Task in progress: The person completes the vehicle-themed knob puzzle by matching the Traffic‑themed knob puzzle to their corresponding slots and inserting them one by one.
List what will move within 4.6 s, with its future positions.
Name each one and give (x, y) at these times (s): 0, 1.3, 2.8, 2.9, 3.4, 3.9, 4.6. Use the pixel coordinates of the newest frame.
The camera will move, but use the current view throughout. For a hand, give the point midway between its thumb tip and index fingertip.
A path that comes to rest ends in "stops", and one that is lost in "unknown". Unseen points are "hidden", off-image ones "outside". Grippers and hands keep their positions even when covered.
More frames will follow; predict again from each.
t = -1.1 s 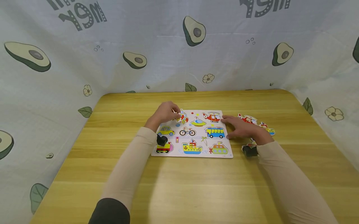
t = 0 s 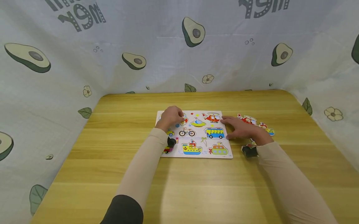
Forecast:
red helicopter puzzle piece: (247, 119) (247, 119) (247, 119) (247, 119) (245, 120) (245, 120) (238, 116)
left hand: (190, 120) (161, 128) (162, 138) stops
right hand: (229, 130) (237, 126) (258, 120) (256, 119) (254, 121) (254, 121) (247, 115)

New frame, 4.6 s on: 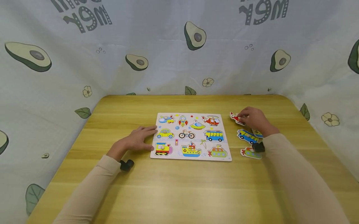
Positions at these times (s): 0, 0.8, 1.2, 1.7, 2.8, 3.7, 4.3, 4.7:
red helicopter puzzle piece: (238, 119) (211, 121) stops
right hand: (246, 118) (222, 119) (218, 120) (217, 121) (217, 121) (255, 129) (255, 138) (254, 138)

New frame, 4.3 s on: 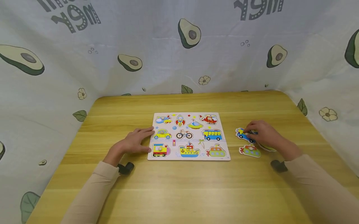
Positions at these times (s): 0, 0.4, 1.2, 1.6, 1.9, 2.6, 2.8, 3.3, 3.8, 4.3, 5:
blue bus puzzle piece: (246, 135) (245, 135) (233, 132) (229, 133) (226, 133) (221, 133) (219, 133) (213, 135) stops
right hand: (253, 136) (252, 136) (241, 133) (236, 133) (233, 133) (227, 134) (225, 134) (219, 136) (218, 137) (218, 136) (230, 127)

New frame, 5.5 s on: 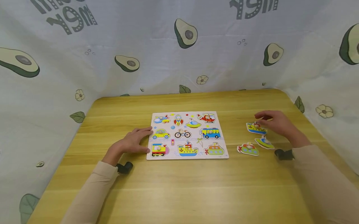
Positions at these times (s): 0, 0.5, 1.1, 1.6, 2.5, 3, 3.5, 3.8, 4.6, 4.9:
yellow and blue ship puzzle piece: (257, 128) (257, 128) (247, 123) (227, 121) (202, 125) (194, 140) (188, 151) stops
right hand: (263, 119) (263, 126) (254, 122) (235, 120) (208, 124) (200, 140) (193, 151) (193, 151) (196, 148) (204, 141)

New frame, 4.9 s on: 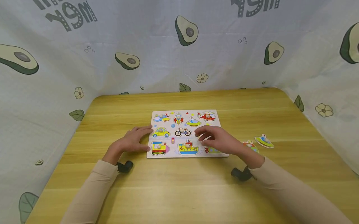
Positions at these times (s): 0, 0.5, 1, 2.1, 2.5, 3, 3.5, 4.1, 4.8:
green submarine puzzle piece: (251, 146) (251, 146) (248, 147) (243, 147) (232, 148) (216, 148) stops
right hand: (205, 139) (238, 133) (258, 147) (251, 147) (240, 148) (225, 148) (222, 150) stops

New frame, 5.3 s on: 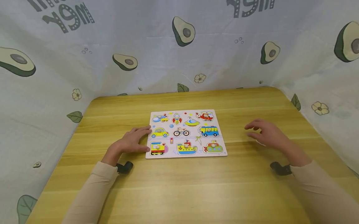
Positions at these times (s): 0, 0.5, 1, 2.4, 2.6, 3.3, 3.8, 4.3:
flying saucer puzzle piece: (263, 140) (263, 140) (263, 140) (257, 134) (250, 131) (221, 120) (199, 114) (192, 118)
right hand: (253, 133) (271, 137) (274, 140) (266, 134) (259, 130) (230, 119) (208, 112) (200, 117)

